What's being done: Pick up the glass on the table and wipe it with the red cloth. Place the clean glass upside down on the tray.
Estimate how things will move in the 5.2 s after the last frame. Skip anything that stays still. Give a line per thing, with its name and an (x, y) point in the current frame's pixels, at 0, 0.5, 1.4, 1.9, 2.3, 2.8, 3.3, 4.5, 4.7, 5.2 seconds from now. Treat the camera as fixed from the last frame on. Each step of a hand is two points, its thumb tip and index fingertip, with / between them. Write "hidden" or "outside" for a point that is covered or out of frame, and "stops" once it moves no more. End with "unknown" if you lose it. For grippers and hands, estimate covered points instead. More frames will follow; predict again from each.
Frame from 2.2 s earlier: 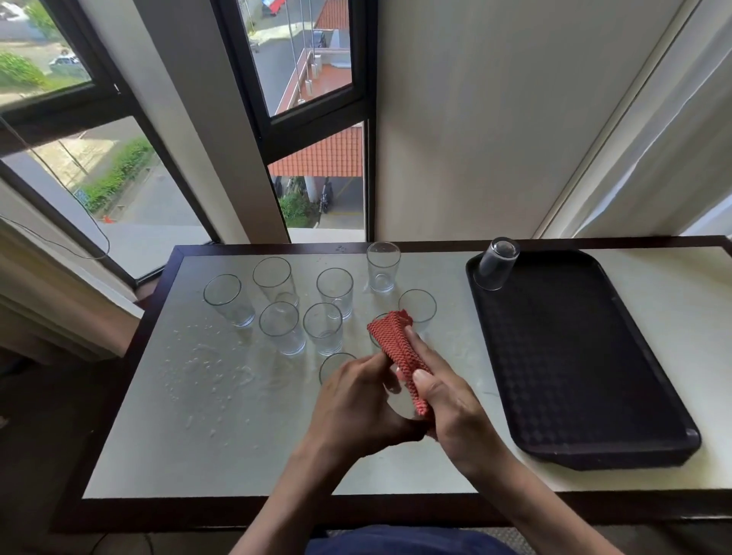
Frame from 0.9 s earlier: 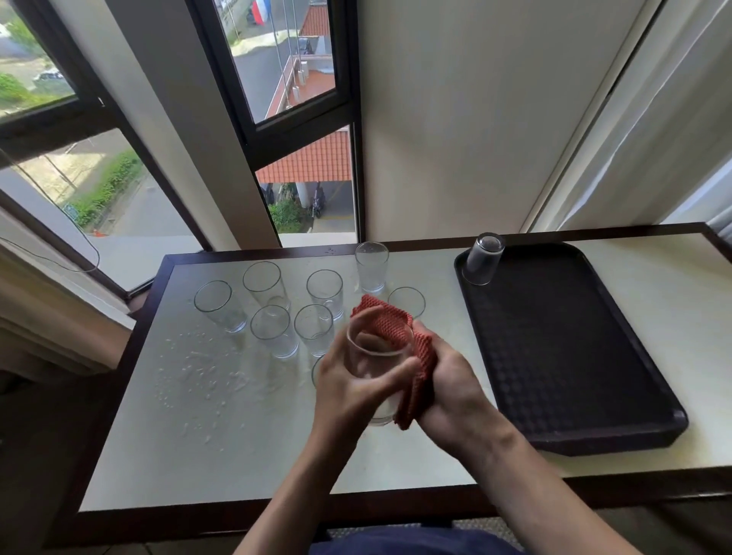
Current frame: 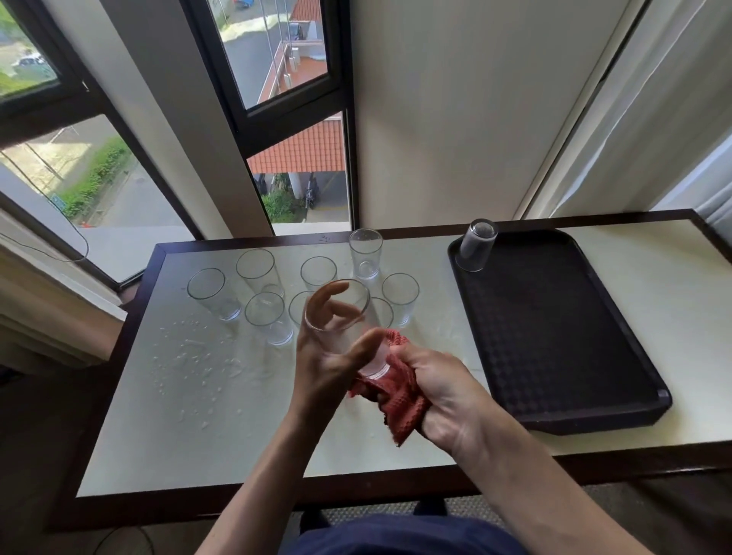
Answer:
red cloth: (397, 391) (405, 386) (388, 396) (382, 396) (382, 396) (382, 396) (382, 396) (382, 396) (385, 392) (412, 393)
clear drinking glass: (351, 330) (292, 387) (276, 407) (410, 397) (516, 315) (521, 243) stops
left hand: (391, 327)/(354, 286) (318, 368)/(290, 326) (293, 390)/(282, 359) (421, 412)/(412, 366) (468, 367)/(445, 333) (469, 369)/(441, 334) (468, 371)/(442, 337) (334, 392)/(288, 347) (348, 391)/(308, 343) (348, 371)/(322, 339)
right hand: (383, 348)/(367, 357) (407, 362)/(403, 375) (386, 405)/(395, 385) (427, 404)/(412, 397) (520, 311)/(534, 306) (514, 246)/(517, 226) (512, 245)/(513, 223) (366, 435)/(395, 378) (375, 423)/(393, 386) (423, 383)/(405, 372)

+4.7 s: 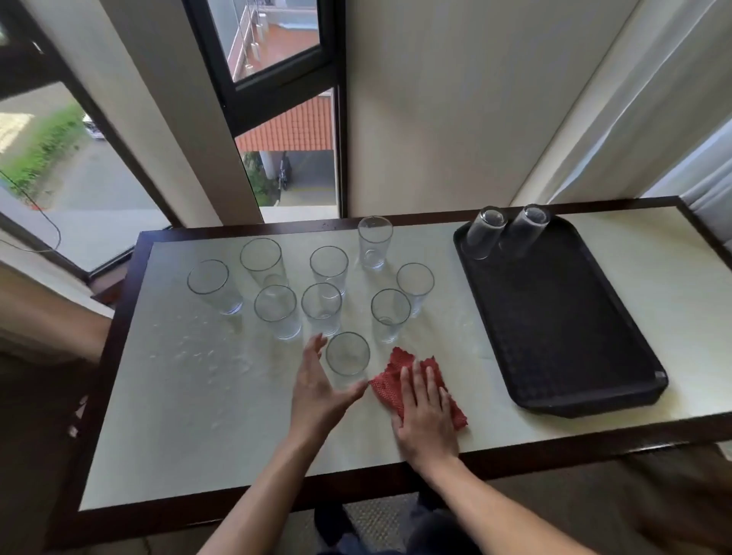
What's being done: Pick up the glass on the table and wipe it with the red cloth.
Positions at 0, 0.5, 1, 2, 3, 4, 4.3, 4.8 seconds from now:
red cloth: (400, 383) (437, 386) (453, 293) (457, 315) (459, 305) (472, 316) (475, 331) (479, 318)
clear drinking glass: (348, 360) (356, 372) (420, 347) (419, 321) (437, 346) (453, 361) (441, 359) (459, 361)
left hand: (368, 386)/(322, 338) (379, 369)/(343, 335) (436, 306)/(417, 311) (471, 301)/(422, 287) (430, 292)/(430, 303) (469, 312)/(449, 305) (433, 308)/(456, 299) (480, 314)/(462, 296)
right hand: (392, 416)/(407, 377) (447, 375)/(428, 366) (448, 313)/(456, 260) (464, 330)/(476, 263) (462, 280)/(445, 259) (482, 300)/(464, 267) (467, 338)/(485, 284) (483, 310)/(471, 268)

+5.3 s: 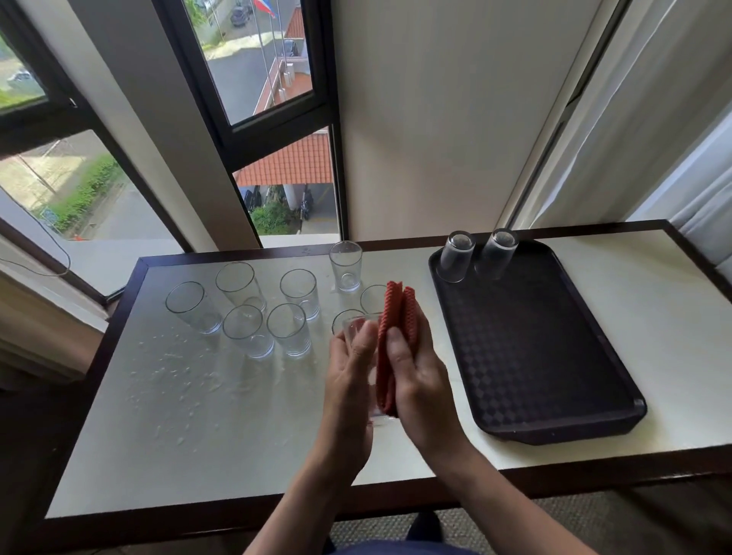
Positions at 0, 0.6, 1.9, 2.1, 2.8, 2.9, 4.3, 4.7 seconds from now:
red cloth: (391, 332) (368, 352) (388, 321) (363, 350) (384, 329) (379, 327) (391, 425) (434, 373)
clear drinking glass: (371, 372) (346, 375) (368, 369) (345, 371) (365, 369) (360, 374) (378, 376) (380, 373)
left hand: (379, 318)/(378, 325) (355, 324)/(383, 322) (350, 309)/(368, 311) (348, 309)/(363, 315) (368, 314)/(377, 315) (361, 317)/(375, 316) (411, 369)/(373, 319) (410, 402)/(382, 329)
right hand: (391, 332)/(395, 293) (352, 369)/(379, 311) (384, 305)/(381, 283) (352, 366)/(384, 305) (379, 311)/(381, 287) (363, 330)/(376, 291) (389, 360)/(356, 363) (452, 331)/(418, 330)

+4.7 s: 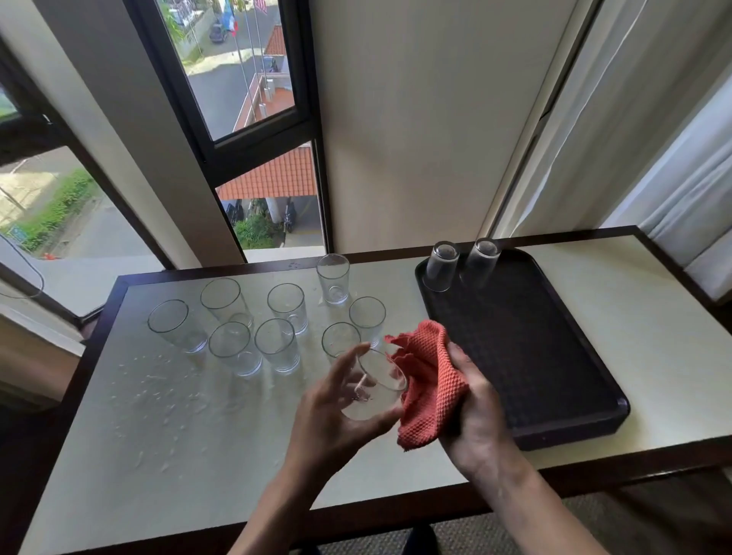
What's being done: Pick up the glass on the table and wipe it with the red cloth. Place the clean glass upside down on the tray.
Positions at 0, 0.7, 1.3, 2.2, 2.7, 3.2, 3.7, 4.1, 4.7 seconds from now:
red cloth: (427, 383) (401, 416) (376, 425) (376, 441) stops
clear drinking glass: (373, 386) (380, 410) (313, 448) (406, 435) (498, 344) (527, 268) (520, 260) stops
left hand: (404, 414)/(374, 342) (411, 432)/(399, 348) (344, 461)/(323, 398) (429, 438)/(405, 391) (501, 352)/(464, 338) (437, 402)/(424, 384) (433, 395)/(422, 364) (439, 389)/(425, 355) (353, 405)/(341, 376)
right hand: (443, 341)/(409, 341) (389, 373)/(373, 391) (372, 407)/(383, 408) (422, 418)/(399, 428) (520, 334)/(502, 334) (523, 270)/(520, 255) (513, 259)/(514, 242) (524, 281)/(553, 256) (377, 454)/(389, 404)

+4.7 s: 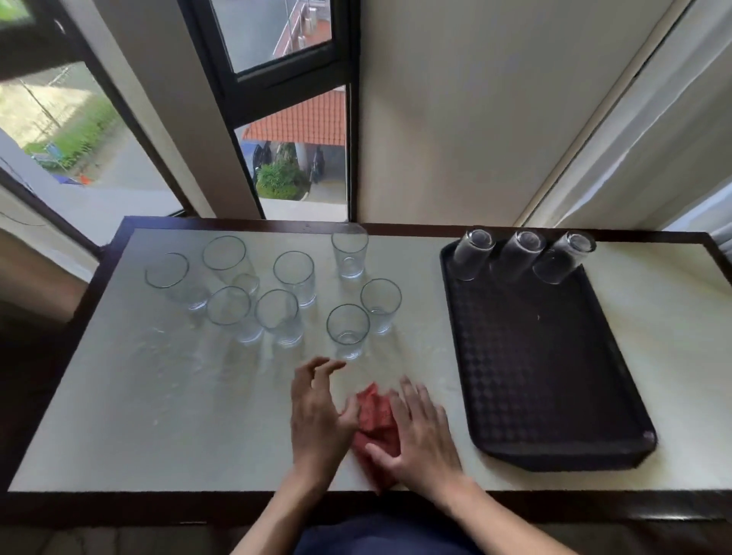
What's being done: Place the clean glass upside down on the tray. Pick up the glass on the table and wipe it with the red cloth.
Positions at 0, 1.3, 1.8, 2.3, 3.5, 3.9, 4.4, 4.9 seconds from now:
red cloth: (375, 429) (378, 378) (378, 343) (388, 347) (367, 327) (353, 362) (350, 364) (360, 363)
clear drinking glass: (348, 331) (346, 369) (356, 370) (364, 368) (352, 361) (338, 365) (337, 379) (341, 376)
left hand: (350, 396)/(341, 365) (361, 340)/(334, 331) (361, 324)/(383, 332) (360, 320)/(402, 317) (346, 304)/(371, 315) (338, 301)/(348, 323) (330, 328)/(372, 342) (347, 327)/(381, 330)
right hand: (369, 449)/(390, 397) (373, 381)/(390, 330) (370, 352)/(394, 298) (394, 343)/(407, 291) (365, 319)/(376, 269) (356, 360)/(372, 300) (346, 365)/(363, 308) (356, 359)/(373, 307)

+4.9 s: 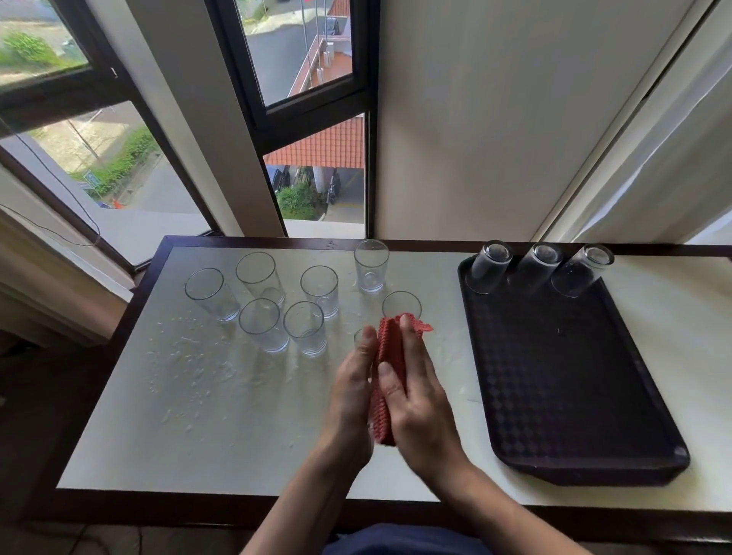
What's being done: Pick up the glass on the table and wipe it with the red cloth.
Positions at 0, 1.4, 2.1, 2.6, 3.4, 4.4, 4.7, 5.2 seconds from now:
red cloth: (387, 364) (393, 356) (422, 327) (422, 327) (425, 326) (439, 417) (461, 404) (435, 367)
clear drinking glass: (368, 378) (371, 369) (404, 383) (400, 384) (407, 378) (435, 367) (429, 372) (417, 392)
left hand: (374, 331)/(405, 336) (369, 325)/(401, 328) (380, 319)/(417, 333) (409, 322)/(420, 328) (404, 325)/(416, 334) (459, 406)/(434, 333) (452, 410)/(435, 341) (425, 427)/(430, 375)
right hand: (383, 361)/(397, 313) (385, 362)/(403, 304) (425, 300)/(390, 312) (412, 329)/(411, 301) (421, 327)/(415, 299) (441, 355)/(403, 362) (478, 360)/(438, 360) (430, 355)/(415, 340)

